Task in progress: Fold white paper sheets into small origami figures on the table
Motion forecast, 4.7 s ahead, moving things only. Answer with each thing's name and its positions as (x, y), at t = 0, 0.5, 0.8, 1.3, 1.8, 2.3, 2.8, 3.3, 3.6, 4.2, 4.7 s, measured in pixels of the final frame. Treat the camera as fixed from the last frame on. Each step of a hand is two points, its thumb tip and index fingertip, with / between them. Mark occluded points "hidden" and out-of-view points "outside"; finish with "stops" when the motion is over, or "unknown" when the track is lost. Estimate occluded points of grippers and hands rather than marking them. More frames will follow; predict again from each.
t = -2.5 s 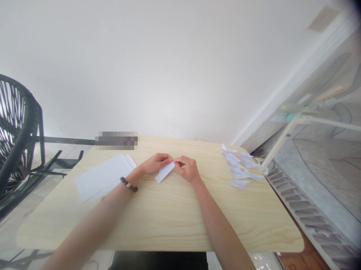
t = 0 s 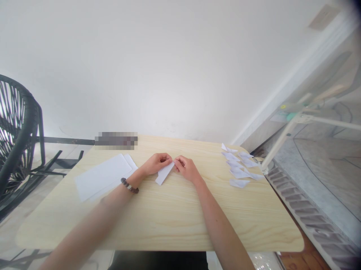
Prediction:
folded white paper: (164, 173) (165, 173) (165, 172) (163, 171) (163, 172) (166, 165) (170, 162) (176, 154) stops
left hand: (173, 161)/(172, 164) (173, 160)/(172, 164) (172, 159)/(172, 163) (172, 159)/(173, 163) (172, 160)/(173, 165) (171, 158)/(173, 158) (172, 159)/(173, 156) (171, 157)/(173, 153) (169, 154)/(172, 150) stops
right hand: (177, 162)/(175, 166) (176, 161)/(175, 165) (177, 160)/(176, 164) (176, 160)/(174, 164) (177, 160)/(176, 167) (179, 158)/(178, 163) (180, 157)/(179, 163) (186, 154)/(184, 161) (184, 154)/(182, 161) stops

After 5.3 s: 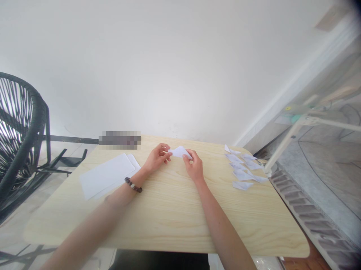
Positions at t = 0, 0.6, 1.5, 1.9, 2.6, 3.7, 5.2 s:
left hand: (172, 154)/(170, 150) (173, 155)/(172, 154) (171, 153)/(172, 151) (173, 156)/(175, 152) (172, 154)/(173, 151) (174, 158)/(174, 155) (173, 159)/(173, 159)
right hand: (186, 156)/(185, 151) (183, 157)/(184, 156) (185, 157)/(184, 155) (183, 158)/(183, 155) (184, 157)/(183, 156) (184, 158)/(183, 155) (182, 159)/(178, 157)

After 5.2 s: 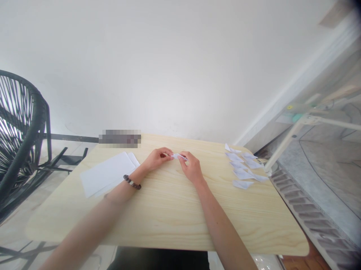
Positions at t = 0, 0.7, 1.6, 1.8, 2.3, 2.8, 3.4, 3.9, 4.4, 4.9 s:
right hand: (182, 158)/(178, 155) (183, 157)/(182, 154) (182, 158)/(181, 154) (183, 157)/(182, 154) (184, 157)/(184, 154) (183, 157)/(181, 154) (183, 156)/(183, 153) (186, 153)/(184, 152) stops

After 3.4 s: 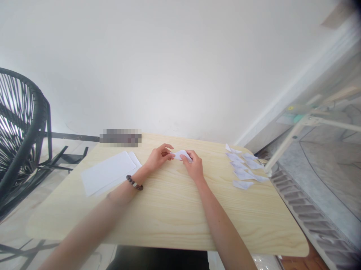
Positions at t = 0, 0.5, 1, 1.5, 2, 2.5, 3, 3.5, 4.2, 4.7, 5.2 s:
folded white paper: (181, 154) (178, 151) (178, 150) (178, 151) (179, 153) (178, 152) (176, 151) (176, 152) (177, 154) (175, 157) (173, 159)
left hand: (174, 156)/(174, 150) (170, 152)/(170, 151) (172, 153)/(174, 154) (172, 153)/(173, 158) (173, 154)/(172, 163) (174, 154)/(174, 164) (171, 150)/(174, 158) (170, 151)/(174, 159) (174, 155)/(175, 161) (176, 159)/(175, 165) (176, 162)/(176, 164)
right hand: (184, 156)/(183, 153) (187, 153)/(184, 151) (189, 153)/(184, 154) (188, 153)/(184, 155) (189, 153)/(184, 156) (188, 154)/(183, 156) (186, 154)/(182, 161) (186, 155)/(183, 162) (186, 155)/(187, 165) (184, 157)/(186, 166) (182, 159)/(185, 167)

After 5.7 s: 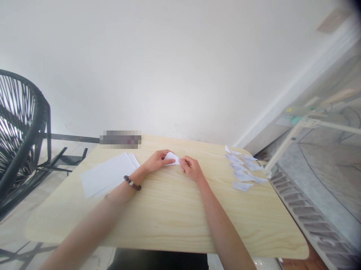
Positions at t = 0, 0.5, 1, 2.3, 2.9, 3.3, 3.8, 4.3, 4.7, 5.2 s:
folded white paper: (172, 158) (171, 169) (172, 169) (167, 171) stops

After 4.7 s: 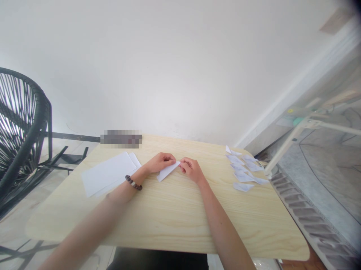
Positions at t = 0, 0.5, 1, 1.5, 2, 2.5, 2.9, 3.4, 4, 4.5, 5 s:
folded white paper: (168, 171) (167, 171) (167, 171) (168, 171) (167, 172) (170, 165) (173, 158) (172, 158) (176, 156) (180, 159) (176, 160)
left hand: (176, 162)/(175, 165) (176, 162)/(175, 165) (176, 162)/(175, 165) (176, 162)/(175, 166) (176, 162)/(176, 166) (175, 156)/(176, 158) (172, 151)/(172, 153) (171, 151)/(170, 148) (171, 153)/(172, 144) (174, 160)/(176, 158) (174, 158)/(175, 160)
right hand: (182, 165)/(180, 169) (182, 165)/(181, 169) (182, 165)/(181, 169) (181, 164)/(181, 169) (181, 162)/(182, 168) (182, 159)/(182, 166) (180, 162)/(179, 163) (181, 161)/(180, 162) (182, 159)/(181, 159) (186, 156)/(185, 157) (181, 160)/(182, 163)

